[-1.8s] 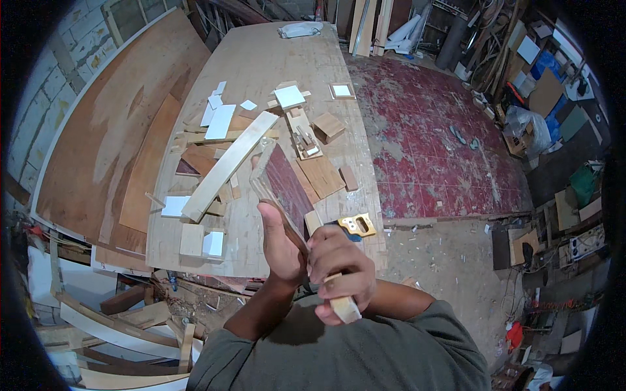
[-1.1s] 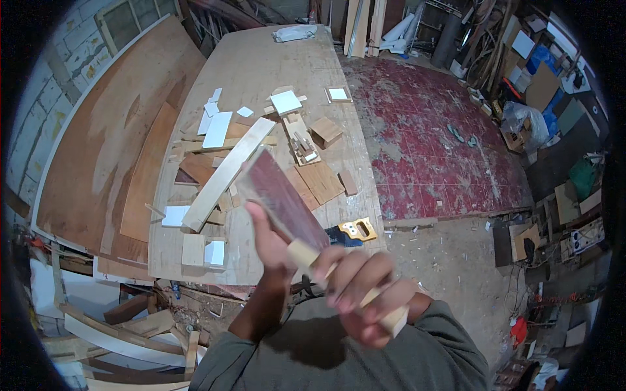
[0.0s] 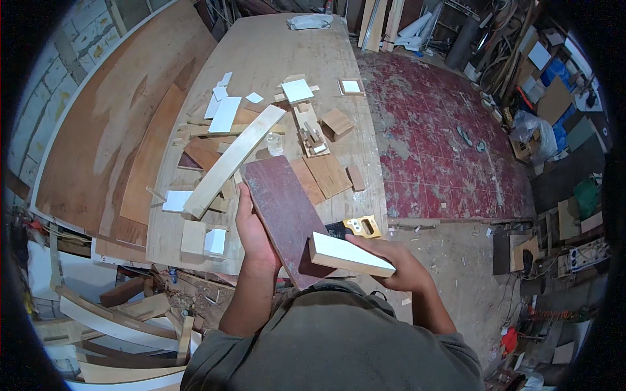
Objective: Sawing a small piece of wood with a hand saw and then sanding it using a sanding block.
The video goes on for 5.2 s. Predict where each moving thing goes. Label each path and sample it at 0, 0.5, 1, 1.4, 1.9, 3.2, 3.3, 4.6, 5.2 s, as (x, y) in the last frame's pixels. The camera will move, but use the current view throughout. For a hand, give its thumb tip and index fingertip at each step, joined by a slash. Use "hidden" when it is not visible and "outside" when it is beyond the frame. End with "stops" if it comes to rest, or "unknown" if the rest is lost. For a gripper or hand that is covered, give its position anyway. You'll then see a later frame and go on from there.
maroon sanding block: (287, 217) (295, 223) (307, 231) (310, 231) (293, 223) (316, 217) (316, 228) (310, 220) (307, 211)
white-faced wood piece: (350, 255) (345, 266) (357, 252) (352, 264) (374, 206) (353, 251) (363, 219) (367, 227) (355, 235)
left hand: (242, 184)/(278, 171) (253, 184)/(293, 173) (267, 183)/(315, 180) (266, 184)/(319, 179) (248, 191)/(288, 175) (276, 190)/(321, 180) (268, 189)/(317, 177) (271, 189)/(308, 175) (285, 192)/(306, 168)
right hand: (364, 274)/(350, 235) (363, 281)/(351, 235) (371, 265)/(350, 250) (372, 264)/(347, 268) (385, 228)/(378, 181) (367, 256)/(349, 220) (370, 242)/(355, 198) (381, 243)/(354, 225) (368, 243)/(336, 235)

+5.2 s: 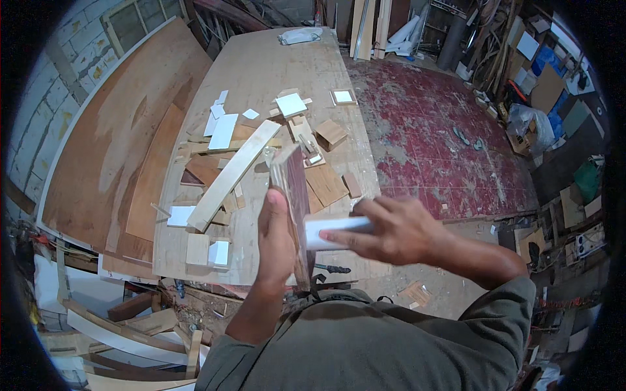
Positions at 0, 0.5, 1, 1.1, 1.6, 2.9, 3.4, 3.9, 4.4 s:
maroon sanding block: (294, 213) (305, 221) (301, 232) (306, 230) (323, 234) (292, 272) (267, 281) (274, 277) (276, 266)
white-faced wood piece: (340, 233) (348, 198) (392, 159) (375, 168) (372, 220) (376, 232) (364, 235) (371, 242) (358, 236)
left hand: (271, 196)/(292, 175) (276, 202)/(296, 181) (259, 203)/(302, 192) (262, 203)/(307, 189) (274, 214)/(310, 188) (262, 250)/(281, 245) (248, 269)/(250, 267) (253, 276)/(255, 277) (255, 261)/(255, 266)
right hand: (354, 240)/(322, 234) (359, 222)/(329, 212) (394, 169)/(405, 125) (381, 177)/(382, 144) (379, 212)/(377, 201) (394, 225)/(380, 228) (382, 238)/(374, 237) (365, 256)/(359, 251) (357, 257)/(356, 249)

